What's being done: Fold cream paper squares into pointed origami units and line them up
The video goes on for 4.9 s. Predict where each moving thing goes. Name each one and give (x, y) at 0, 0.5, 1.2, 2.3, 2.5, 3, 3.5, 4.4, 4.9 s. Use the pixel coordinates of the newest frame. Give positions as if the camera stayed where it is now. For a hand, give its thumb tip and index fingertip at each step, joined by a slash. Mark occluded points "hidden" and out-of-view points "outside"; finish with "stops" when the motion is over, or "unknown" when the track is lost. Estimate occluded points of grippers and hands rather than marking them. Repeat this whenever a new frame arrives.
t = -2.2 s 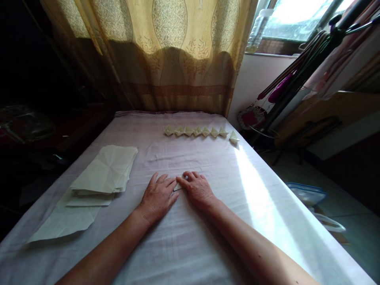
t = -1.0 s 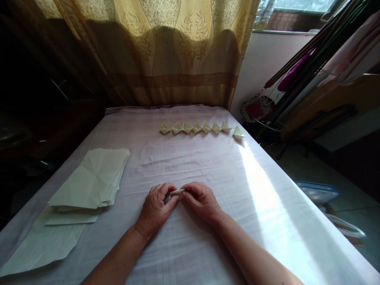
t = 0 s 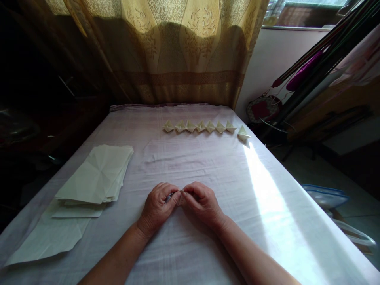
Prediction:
cream origami paper boat: (180, 196) (180, 198) (181, 197) (181, 186) (180, 189) (180, 188) (183, 189) (180, 189) (178, 190)
left hand: (179, 192)/(180, 196) (178, 192)/(179, 195) (177, 189)/(177, 194) (162, 182)/(163, 186) (161, 185)/(162, 189) (162, 187)/(163, 188) (175, 191)/(182, 190) (176, 207)/(181, 189) (176, 209)/(182, 194)
right hand: (185, 192)/(183, 195) (186, 192)/(183, 194) (188, 189)/(185, 193) (201, 180)/(200, 184) (200, 182)/(199, 185) (197, 183)/(196, 183) (195, 187)/(188, 189) (182, 186)/(188, 188) (186, 188)/(189, 187)

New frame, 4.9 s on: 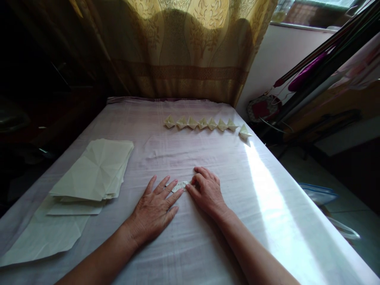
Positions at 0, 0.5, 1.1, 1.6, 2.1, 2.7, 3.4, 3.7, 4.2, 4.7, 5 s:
cream origami paper boat: (180, 187) (181, 187) (181, 186) (182, 185) (186, 184) (185, 179) (189, 181) stops
left hand: (178, 207)/(184, 191) (176, 208)/(180, 193) (176, 208)/(179, 192) (173, 205)/(179, 193) (177, 190)/(178, 181) (179, 188)/(178, 181) (185, 194)/(187, 181) (186, 194)/(188, 183) (182, 193)/(185, 179) (183, 193)/(185, 180) (185, 195)/(186, 182)
right hand: (188, 185)/(191, 185) (194, 184)/(193, 185) (192, 179)/(192, 181) (195, 183)/(195, 178) (200, 186)/(196, 179) (203, 182)/(200, 178) (190, 190)/(188, 179) (189, 190)/(187, 181) (189, 191)/(186, 182) (190, 191)/(186, 185) (193, 192)/(186, 189)

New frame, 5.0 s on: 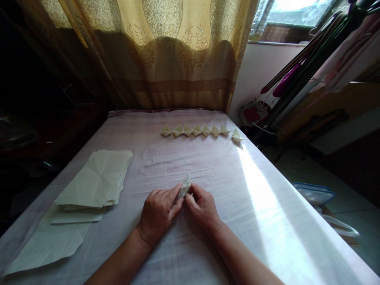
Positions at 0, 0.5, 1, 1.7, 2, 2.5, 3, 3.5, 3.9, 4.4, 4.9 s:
cream origami paper boat: (185, 187) (185, 185) (182, 187) (180, 187) (179, 186) (183, 189) (181, 193) (182, 195) (183, 191) (181, 192) (181, 195)
left hand: (181, 198)/(182, 186) (182, 197)/(184, 185) (179, 195)/(181, 181) (173, 196)/(178, 180) (172, 193)/(177, 181) (179, 198)/(184, 193) (179, 199)/(182, 200) (176, 202)/(180, 204) (170, 196)/(174, 185) (168, 190)/(169, 192) (168, 195)/(170, 195)
right hand: (188, 195)/(182, 193) (188, 193)/(181, 190) (187, 192)/(183, 196) (189, 193)/(185, 198) (190, 189)/(187, 192) (192, 191)/(189, 188) (187, 191)/(183, 186) (187, 185)/(185, 190) (193, 185)/(192, 187) (192, 188)/(189, 191) (193, 195)/(188, 189)

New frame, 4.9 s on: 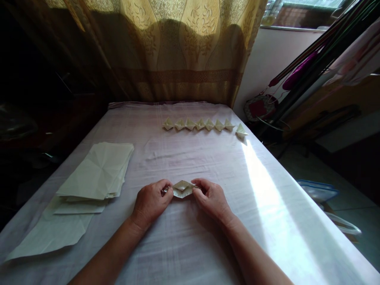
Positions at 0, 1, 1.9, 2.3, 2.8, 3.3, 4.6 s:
cream origami paper boat: (182, 189) (183, 191) (182, 192) (178, 182) (177, 185) (175, 183) (177, 199)
left hand: (169, 189)/(172, 189) (170, 190)/(166, 198) (173, 188)/(168, 198) (169, 181)/(167, 194) (176, 184)/(173, 194) (170, 183)/(169, 175) (176, 190)/(174, 192)
right hand: (195, 190)/(190, 184) (195, 184)/(192, 191) (192, 184)/(194, 195) (194, 187)/(189, 175) (183, 194)/(180, 181) (185, 188)/(182, 180) (180, 192)/(174, 194)

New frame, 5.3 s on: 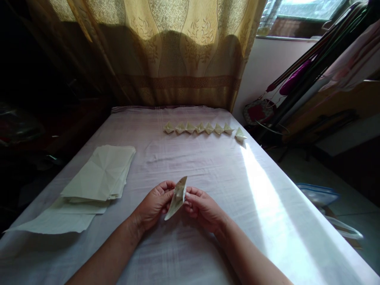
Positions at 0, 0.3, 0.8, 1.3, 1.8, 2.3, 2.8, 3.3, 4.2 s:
cream origami paper boat: (177, 198) (179, 197) (183, 192) (179, 199) (182, 195) (183, 195) (184, 190) (181, 189) (219, 147)
left hand: (180, 190)/(177, 190) (179, 191)/(178, 191) (183, 192)/(184, 192) (179, 190)/(179, 190) (174, 202)/(166, 209) (175, 193)/(171, 204) (171, 183)/(164, 196) (163, 194)/(174, 188) (153, 177)/(155, 168)
right hand: (184, 195)/(183, 195) (185, 193)/(184, 197) (184, 191)/(183, 194) (192, 189)/(188, 183) (194, 186)/(190, 184) (191, 187)/(192, 194) (199, 187)/(194, 184) (195, 193)/(190, 192) (226, 152)/(223, 152)

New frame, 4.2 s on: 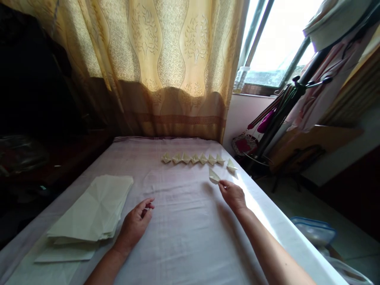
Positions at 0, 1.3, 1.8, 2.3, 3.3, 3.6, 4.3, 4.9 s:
cream origami paper boat: (214, 177) (221, 165) stops
creased cream paper square: (95, 207) (95, 207) (95, 207) (95, 207) (102, 200) (102, 203) (156, 200) (169, 213)
left hand: (150, 210)/(153, 200) (151, 212)/(154, 208) unknown
right hand: (220, 183)/(218, 183) (226, 170)/(223, 171) (228, 170)/(225, 170) (214, 184)/(210, 183) (180, 212)/(176, 212) (180, 212)/(176, 213) (188, 210)/(189, 192) (193, 223)/(188, 223)

